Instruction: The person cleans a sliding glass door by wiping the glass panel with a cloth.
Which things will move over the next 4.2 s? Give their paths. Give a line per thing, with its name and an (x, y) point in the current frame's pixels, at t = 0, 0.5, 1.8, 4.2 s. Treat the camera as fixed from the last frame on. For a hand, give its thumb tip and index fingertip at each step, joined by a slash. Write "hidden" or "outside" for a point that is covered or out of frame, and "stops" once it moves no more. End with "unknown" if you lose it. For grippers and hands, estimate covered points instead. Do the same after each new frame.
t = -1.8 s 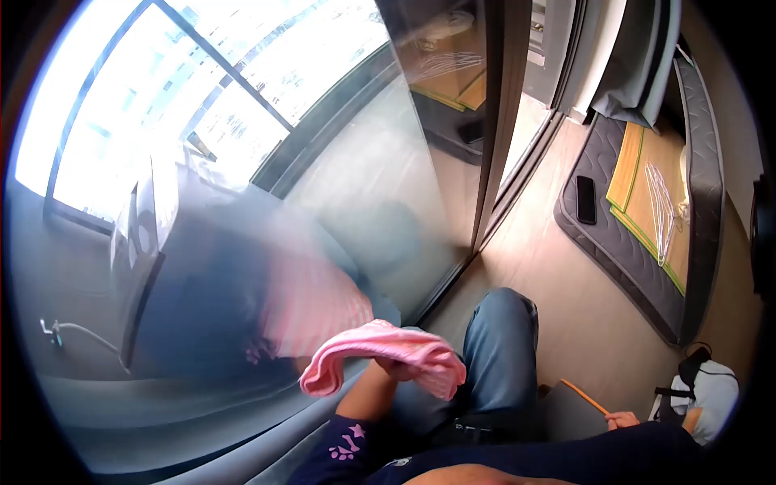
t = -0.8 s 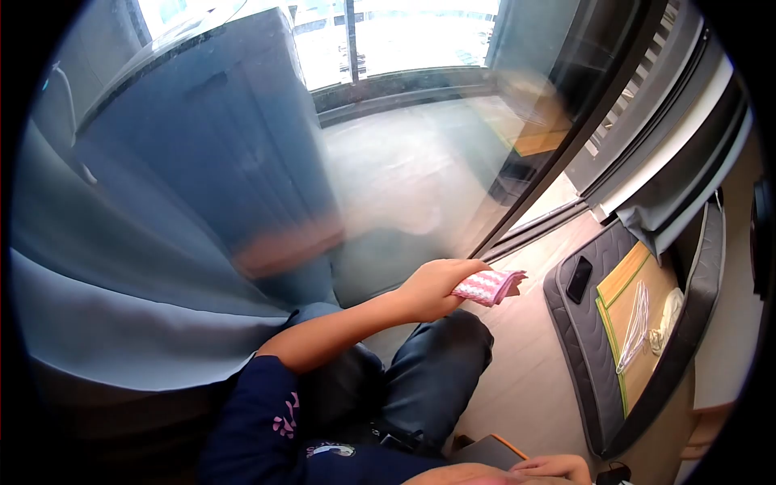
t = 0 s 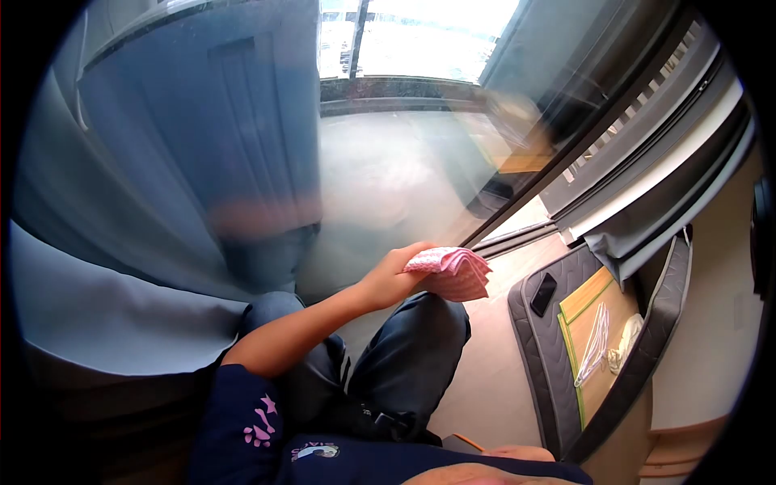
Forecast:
pink and white striped cloth: (452, 270) (401, 189) (481, 137) (200, 157)
gray stool with orange trim: (461, 445) (469, 269) (463, 393) hidden
left hand: (434, 272)/(446, 255) (433, 213)/(436, 199) (483, 198)/(508, 158) (206, 161)/(204, 124)
right hand: (490, 435)/(472, 446) (497, 366)/(484, 380) (609, 141)/(577, 128) unknown

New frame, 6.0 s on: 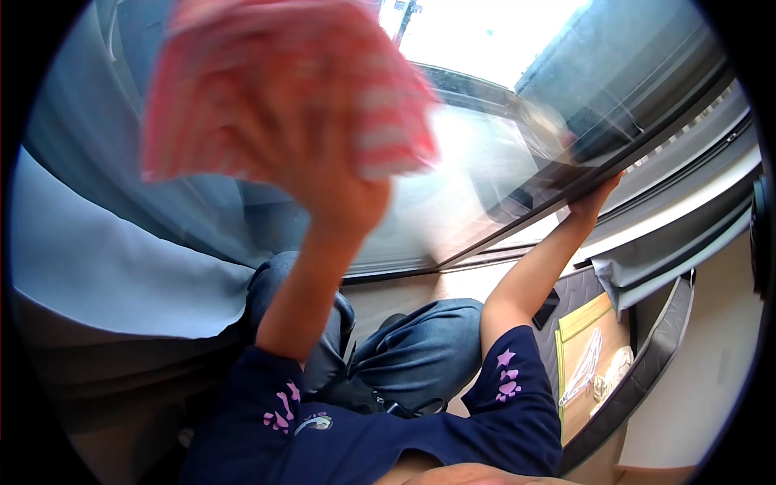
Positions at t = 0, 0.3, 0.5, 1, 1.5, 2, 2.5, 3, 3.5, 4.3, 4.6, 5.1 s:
pink and white striped cloth: (291, 91) (499, 193) (445, 98) (410, 102) (321, 88) (501, 146) (198, 92) (504, 166) (301, 108) (264, 97) (505, 176) (158, 97)
left hand: (393, 119)/(342, 45) (506, 211)/(532, 178) (464, 151)/(491, 104) (473, 162)/(487, 103) (393, 123)/(389, 66) (497, 195)/(538, 157) (269, 99)/(208, 62) (509, 207)/(532, 165) (390, 114)/(377, 57) (388, 104)/(355, 37) (510, 201)/(540, 177) (450, 150)/(484, 116)

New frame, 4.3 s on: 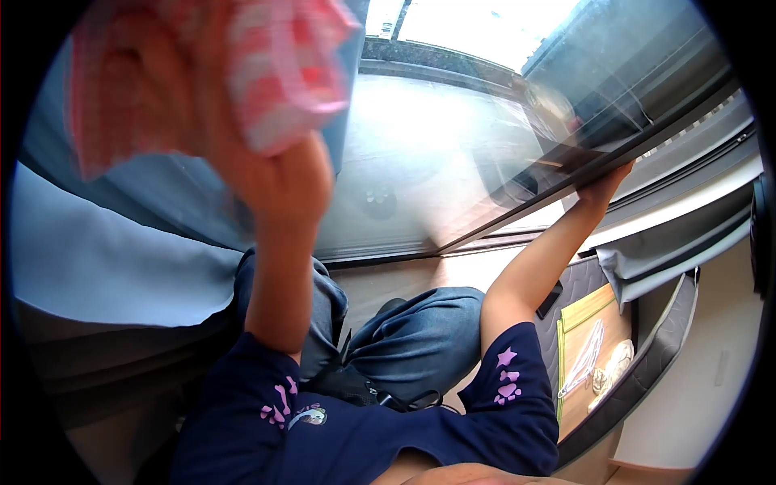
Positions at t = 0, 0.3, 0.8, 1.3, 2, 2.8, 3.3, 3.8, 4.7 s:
pink and white striped cloth: (212, 73) (508, 158) (125, 87) (491, 115) (379, 70) (404, 76) (357, 67) (406, 73) (451, 79)
left hand: (362, 71)/outside (514, 186)/(548, 161) (446, 127)/(484, 89) (487, 156)/(535, 124) (400, 93)/(414, 60) (439, 130)/(479, 89) (454, 131)/(491, 85) (463, 138)/(485, 72) (468, 137)/(497, 80)
right hand: (635, 174)/(599, 157) (636, 171)/(601, 149) (624, 175)/(596, 152) (613, 174)/(593, 160) (624, 159)/(608, 144) (617, 178)/(608, 172) (634, 171)/(601, 148) (625, 173)/(602, 162) (638, 162)/(598, 143)

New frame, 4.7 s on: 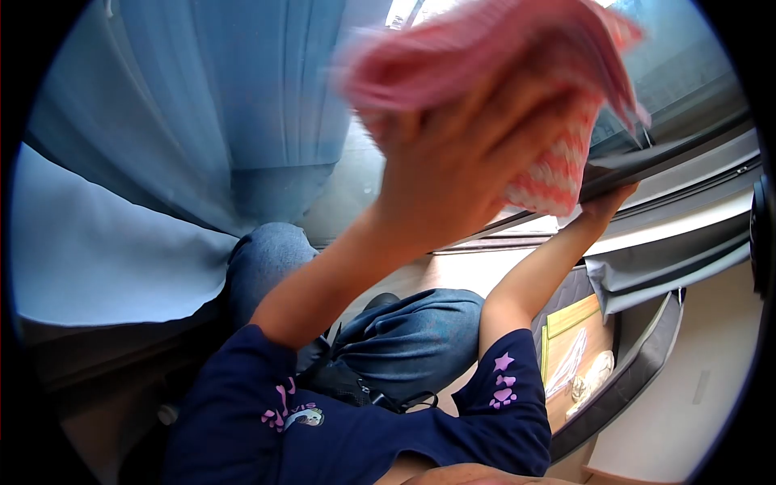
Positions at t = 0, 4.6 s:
pink and white striped cloth: (497, 85) (336, 47)
left hand: (504, 146)/(545, 95) (454, 72)/(499, 38)
right hand: (643, 184)/(607, 161) (612, 182)/(594, 182)

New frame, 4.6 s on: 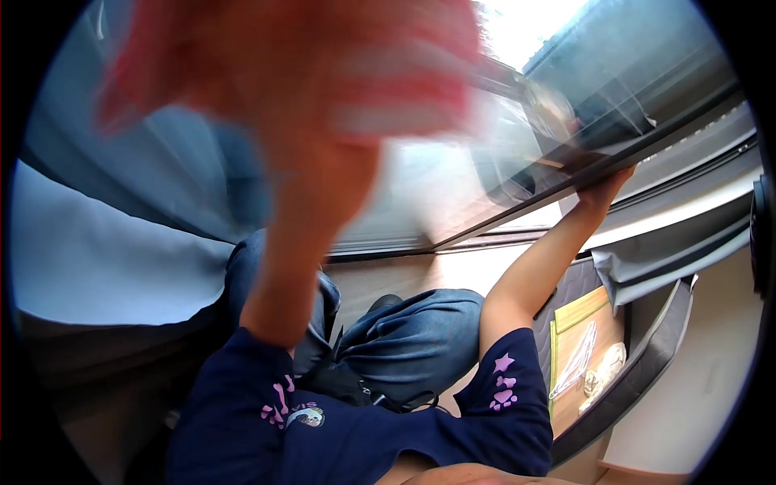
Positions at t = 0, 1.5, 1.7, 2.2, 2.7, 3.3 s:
right hand: (612, 170)/(595, 172) (636, 167)/(607, 144) (639, 165)/(611, 145) (635, 156)/(608, 143) (639, 164)/(613, 153) (637, 182)/(611, 172)

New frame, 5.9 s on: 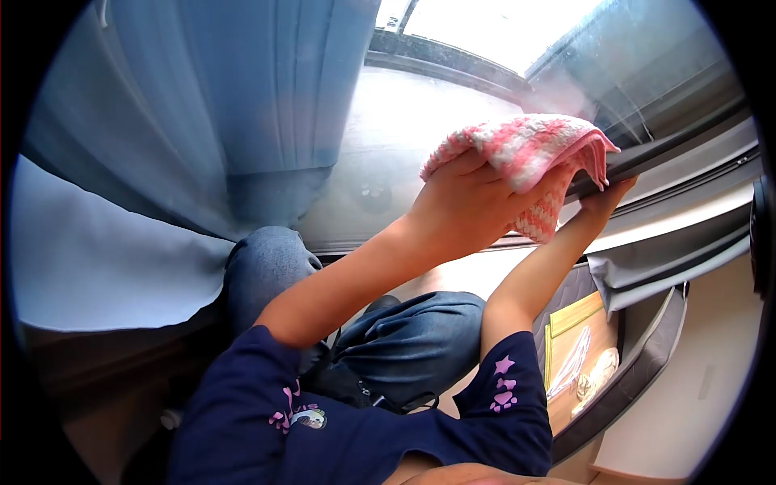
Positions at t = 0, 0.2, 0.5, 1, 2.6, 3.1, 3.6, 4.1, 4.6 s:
pink and white striped cloth: (525, 160) (414, 63) (258, 42) (418, 64) (491, 87) (456, 82) (491, 96) (490, 101) (458, 92)
left hand: (522, 197)/(562, 162) (399, 108)/(437, 75) (350, 74)/(299, 8) (494, 131)/(537, 74) (485, 143)/(522, 107) (508, 155)/(540, 109) (512, 145)/(555, 112) (505, 119)/(539, 101) (503, 130)/(534, 110)

